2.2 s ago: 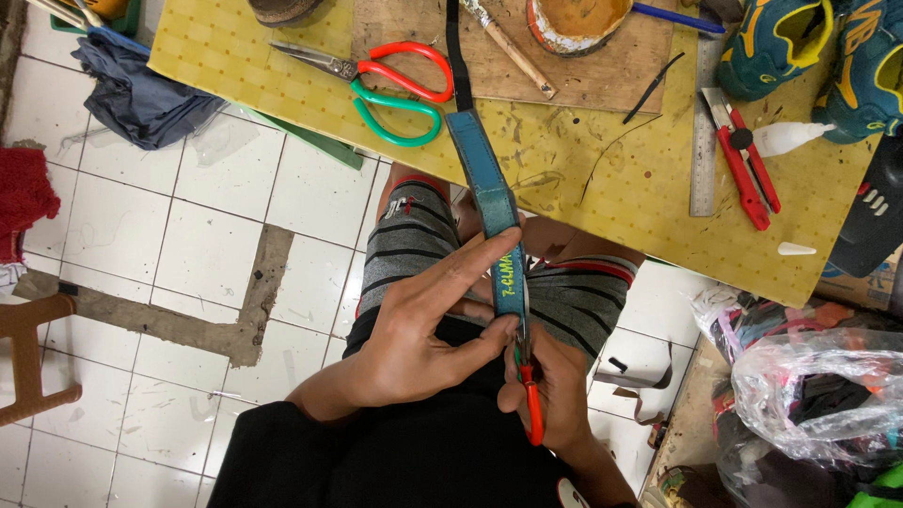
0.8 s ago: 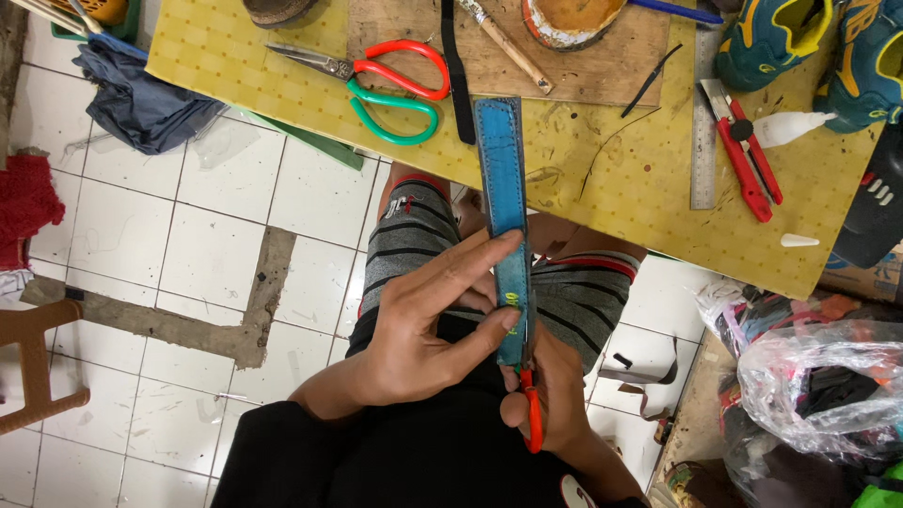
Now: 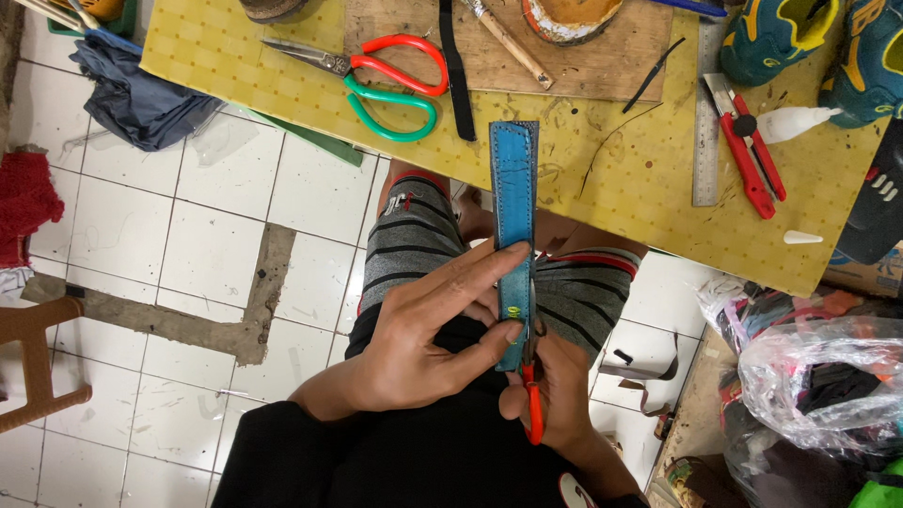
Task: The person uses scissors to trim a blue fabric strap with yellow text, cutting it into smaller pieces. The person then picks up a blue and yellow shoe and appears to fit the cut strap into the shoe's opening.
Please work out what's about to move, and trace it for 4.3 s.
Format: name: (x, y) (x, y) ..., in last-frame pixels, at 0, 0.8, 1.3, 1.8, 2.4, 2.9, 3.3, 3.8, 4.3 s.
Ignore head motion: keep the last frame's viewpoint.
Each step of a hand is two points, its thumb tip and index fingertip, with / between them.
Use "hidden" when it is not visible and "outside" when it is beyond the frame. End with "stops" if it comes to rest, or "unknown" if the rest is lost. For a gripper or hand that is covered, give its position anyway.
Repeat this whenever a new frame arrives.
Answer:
blue fabric strap with yellow text: (514, 261) (504, 283) (506, 290) (513, 297) (513, 299) (516, 308) (518, 311) (519, 315) (521, 324)
left hand: (515, 322)/(514, 254) (505, 302)/(504, 255) (504, 302)/(512, 271) (515, 310)/(514, 270) (512, 313)/(509, 265) (517, 322)/(508, 264) (519, 325)/(513, 270) (520, 327)/(516, 272) (519, 339)/(519, 275)
right hand: (507, 407)/(503, 360) (506, 416)/(495, 337) (500, 415)/(506, 363) (511, 422)/(501, 355) (509, 420)/(493, 327) (519, 424)/(490, 353) (522, 426)/(498, 373) (509, 416)/(501, 334) (520, 420)/(499, 351)

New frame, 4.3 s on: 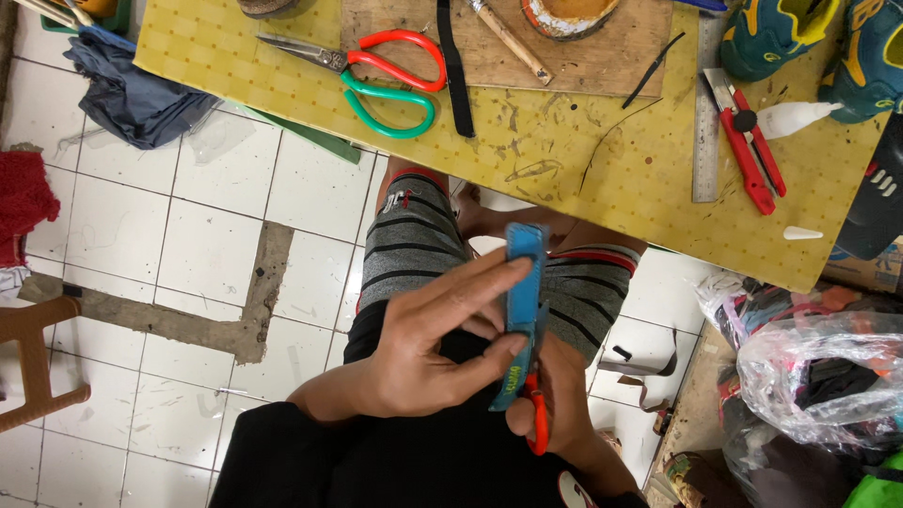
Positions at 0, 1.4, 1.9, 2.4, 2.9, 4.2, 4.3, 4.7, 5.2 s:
blue fabric strap with yellow text: (522, 322) (538, 342) (543, 349) (518, 350) (507, 362) (507, 321) (508, 324) (500, 324) (516, 328)
scissors with red and green handles: (535, 375) (547, 373) (553, 371) (534, 367) (538, 370) (531, 373) (532, 375) (532, 372) (585, 331)
left hand: (520, 337)/(520, 273) (534, 359)/(543, 300) (537, 370)/(551, 313) (523, 306)/(508, 318) (522, 321)/(507, 326) (503, 317)/(491, 327) (506, 320)/(494, 334) (500, 320)/(480, 327) (512, 330)/(523, 311)
right hand: (521, 419)/(499, 349) (532, 413)/(518, 346) (537, 412)/(528, 357) (515, 414)/(508, 332) (524, 423)/(508, 368) (525, 438)/(504, 365) (525, 435)/(501, 358) (519, 425)/(507, 365) (520, 340)/(549, 313)

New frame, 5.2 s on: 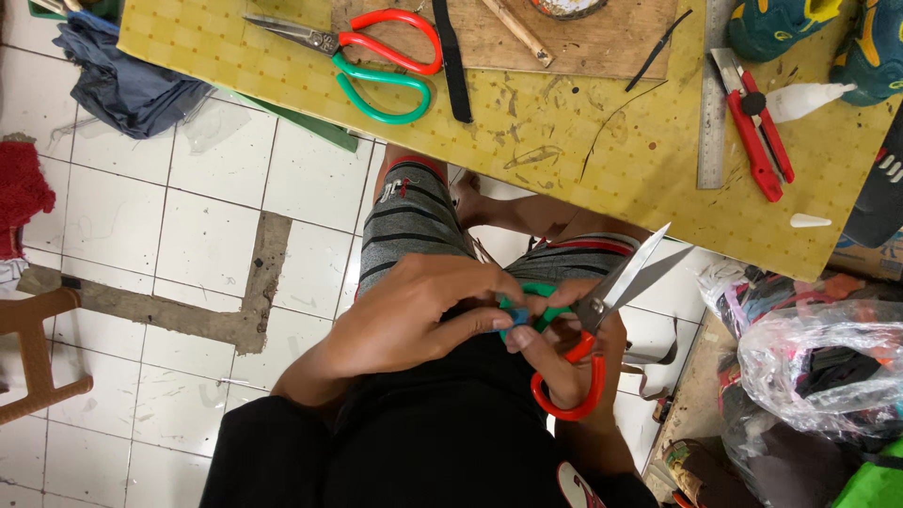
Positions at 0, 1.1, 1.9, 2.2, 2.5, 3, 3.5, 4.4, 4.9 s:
blue fabric strap with yellow text: (514, 320) (443, 255) (443, 251) (443, 232) (449, 221) (456, 205) (451, 204) (445, 212) (449, 203)
scissors with red and green handles: (586, 322) (530, 332) (533, 332) (528, 336) (526, 339) (518, 347) (515, 351) stops
left hand: (510, 322)/(521, 302) (516, 286)/(510, 305) (516, 286)/(504, 309) (504, 282)/(496, 291) (495, 276)/(487, 281) (488, 274)/(476, 280) (488, 275)/(473, 283) (494, 283)/(472, 296) (488, 282)/(470, 290)
right hand: (518, 331)/(549, 304) (514, 384)/(507, 287) (522, 386)/(499, 302) (515, 391)/(497, 322) (512, 397)/(497, 329) (516, 404)/(490, 337) (513, 407)/(490, 348) (514, 411)/(490, 348) (509, 413)/(490, 349)

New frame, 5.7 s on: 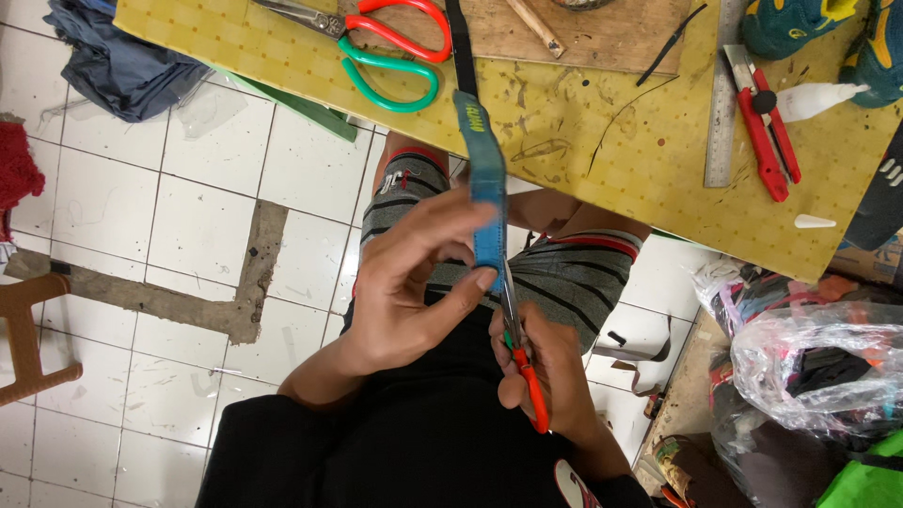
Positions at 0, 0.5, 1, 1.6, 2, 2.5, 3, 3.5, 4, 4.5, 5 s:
blue fabric strap with yellow text: (487, 183) (479, 180) (477, 178) (494, 181) (477, 173) (493, 188) (495, 195) (494, 202) (500, 236) (501, 244) (507, 250)
scissors with red and green handles: (518, 346) (522, 345) (519, 343) (526, 343) (521, 348) (524, 346) (525, 351) (525, 349) (530, 356) stops
left hand: (492, 272)/(474, 201) (501, 282)/(491, 202) (500, 282)/(486, 200) (509, 296)/(505, 211) (495, 271)/(485, 202) (504, 287)/(498, 217) (503, 283)/(497, 219) (501, 283)/(495, 218) (502, 279)/(500, 222) (504, 288)/(502, 230) (507, 292)/(507, 234)
right hand: (510, 400)/(494, 341) (512, 399)/(496, 338) (501, 391)/(499, 334) (503, 385)/(504, 331) (509, 397)/(495, 332) (497, 381)/(511, 346) (508, 400)/(499, 341) (490, 369)/(513, 352) (507, 400)/(504, 343) (508, 402)/(508, 340) (503, 396)/(509, 341)

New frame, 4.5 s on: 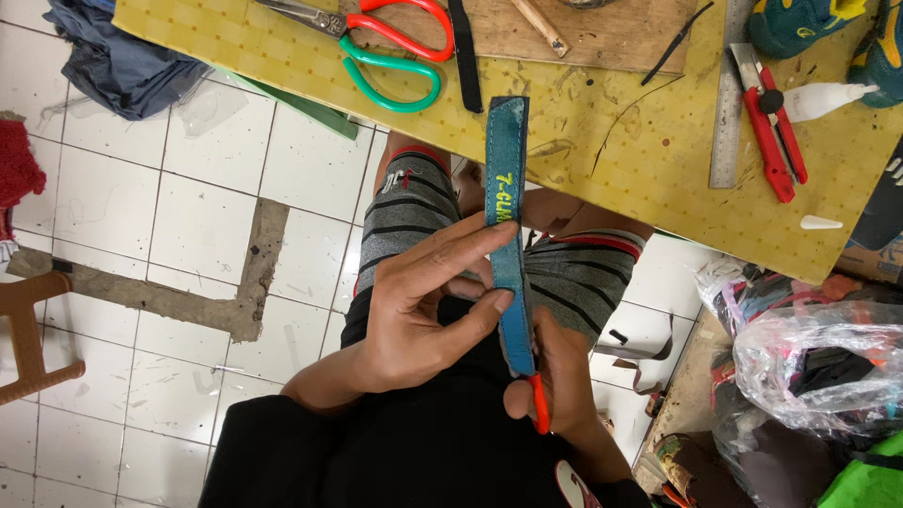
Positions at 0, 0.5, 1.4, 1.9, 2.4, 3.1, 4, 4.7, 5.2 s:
blue fabric strap with yellow text: (505, 247) (511, 254) (500, 269) (518, 285) (509, 286) (528, 309) (529, 312) (530, 329) (532, 330)
scissors with red and green handles: (535, 361) (535, 361) (534, 360) (543, 393) (539, 374) (551, 377) (554, 381) hidden hidden
left hand: (508, 292)/(506, 233) (511, 296)/(511, 238) (499, 274)/(495, 220) (517, 298)/(516, 242) (503, 278)/(504, 235) (522, 297)/(517, 242) stops
right hand: (512, 406)/(511, 342) (506, 400)/(512, 343) (487, 353)/(501, 340) (496, 345)/(511, 342) (493, 352)/(505, 340) (501, 344)/(518, 340) stops

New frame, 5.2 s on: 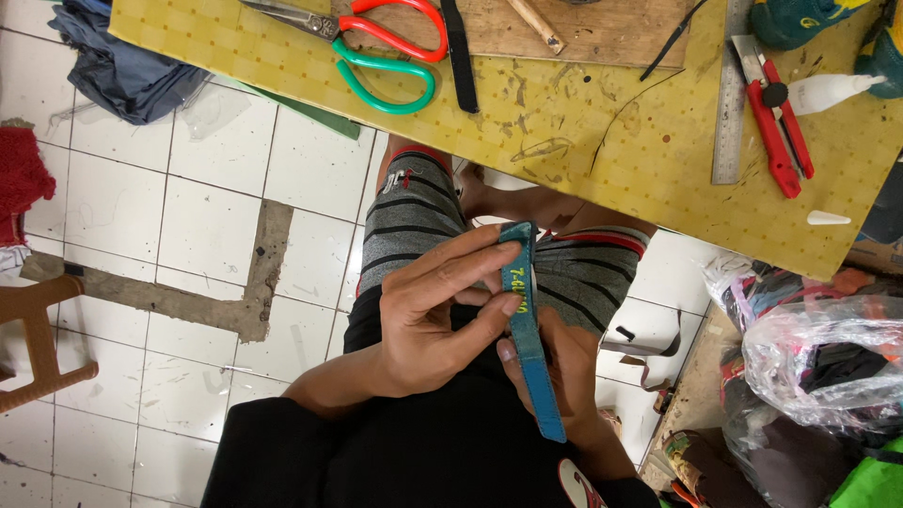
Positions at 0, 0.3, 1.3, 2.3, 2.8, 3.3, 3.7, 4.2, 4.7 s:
blue fabric strap with yellow text: (526, 333) (530, 341) (536, 354) (542, 356) (546, 361) (543, 366) (529, 346) (529, 317) (528, 323)
left hand: (515, 297)/(506, 251) (520, 304)/(512, 257) (527, 311)/(522, 268) (534, 317)/(529, 269) (537, 322)/(533, 272) (539, 330)/(547, 285) (527, 330)/(545, 290) (506, 329)/(546, 297) (505, 331)/(549, 302)
right hand: (501, 343)/(513, 336) (502, 343)/(512, 325) (506, 341)/(509, 323) (512, 335)/(523, 320) (511, 338)/(527, 317) (536, 330)/(538, 312) (538, 336)/(538, 319) (528, 336)/(528, 321) (529, 340)/(527, 320)

